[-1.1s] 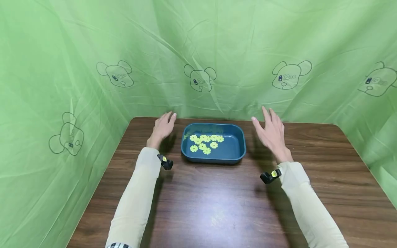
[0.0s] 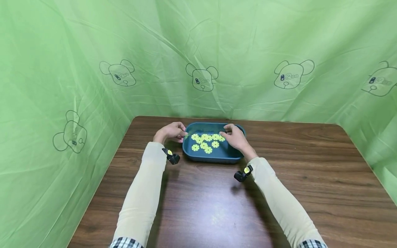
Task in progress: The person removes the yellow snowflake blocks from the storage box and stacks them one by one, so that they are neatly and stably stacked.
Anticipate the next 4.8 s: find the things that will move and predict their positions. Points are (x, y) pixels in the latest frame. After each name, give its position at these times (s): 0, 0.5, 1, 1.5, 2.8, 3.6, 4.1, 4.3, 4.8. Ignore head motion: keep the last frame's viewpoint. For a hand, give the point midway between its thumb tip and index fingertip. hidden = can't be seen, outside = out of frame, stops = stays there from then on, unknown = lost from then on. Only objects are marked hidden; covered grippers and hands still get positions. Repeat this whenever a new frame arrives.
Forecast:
yellow snowflake block: (221, 138) (221, 137) (221, 140) (221, 134) (257, 133) (262, 144) (265, 145) stops
right hand: (222, 130) (221, 136) (223, 142) (224, 133) (261, 133) (267, 144) (270, 145) (271, 145) (267, 134)

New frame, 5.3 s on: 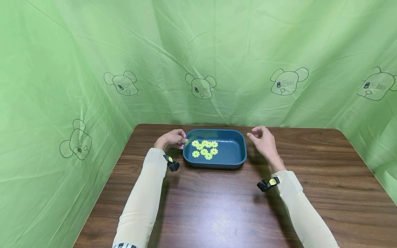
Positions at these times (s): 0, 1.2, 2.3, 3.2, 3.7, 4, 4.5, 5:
yellow snowflake block: (214, 152) (214, 152) (214, 152) (213, 150) (215, 145) (218, 141) (227, 136) (241, 136)
right hand: (251, 132) (218, 141) (213, 152) (215, 149) (217, 144) (221, 140) (231, 134) (245, 135)

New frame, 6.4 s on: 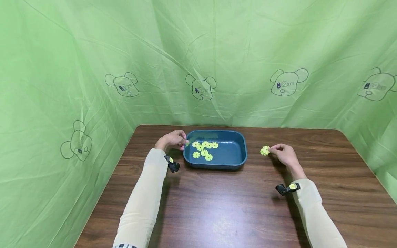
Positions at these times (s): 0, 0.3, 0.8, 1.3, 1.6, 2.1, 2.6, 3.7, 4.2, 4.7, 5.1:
right hand: (271, 149) (270, 150) (270, 151) (265, 139) (253, 134) (231, 136) (220, 140) (214, 146) (216, 150) (215, 146) (217, 140)

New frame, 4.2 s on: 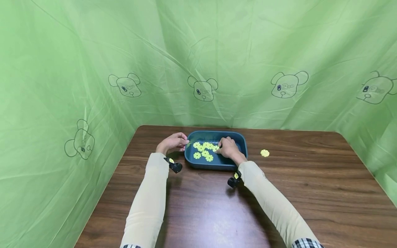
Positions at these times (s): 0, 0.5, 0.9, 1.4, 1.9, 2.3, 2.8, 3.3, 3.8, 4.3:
yellow snowflake block: (216, 148) (215, 147) (216, 142) (223, 136) (236, 134) (246, 134) (256, 139) (263, 145) (266, 151) (265, 153)
right hand: (217, 150) (216, 147) (218, 141) (226, 135) (240, 133) (250, 133) (260, 138) (268, 144) (270, 151) (271, 151)

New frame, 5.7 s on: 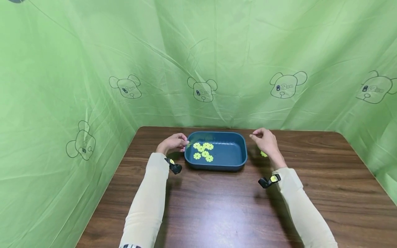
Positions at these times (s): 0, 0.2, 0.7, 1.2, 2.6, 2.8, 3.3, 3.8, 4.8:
yellow snowflake block: (209, 158) (209, 158) (209, 158) (209, 158) (209, 158) (209, 158) (211, 155) (216, 147) (245, 138)
right hand: (253, 135) (247, 134) (233, 137) (223, 143) (208, 156) (209, 158) (213, 154) (218, 146) (248, 136)

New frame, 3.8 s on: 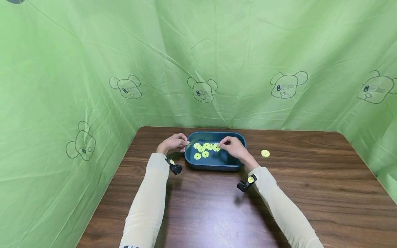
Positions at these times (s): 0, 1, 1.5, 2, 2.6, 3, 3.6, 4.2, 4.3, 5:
yellow snowflake block: (216, 147) (245, 138) (258, 142) (266, 150) stops
right hand: (218, 146) (249, 137) (263, 141) (270, 150) (270, 152) (271, 147) (253, 139) (232, 138) (230, 139) (217, 143)

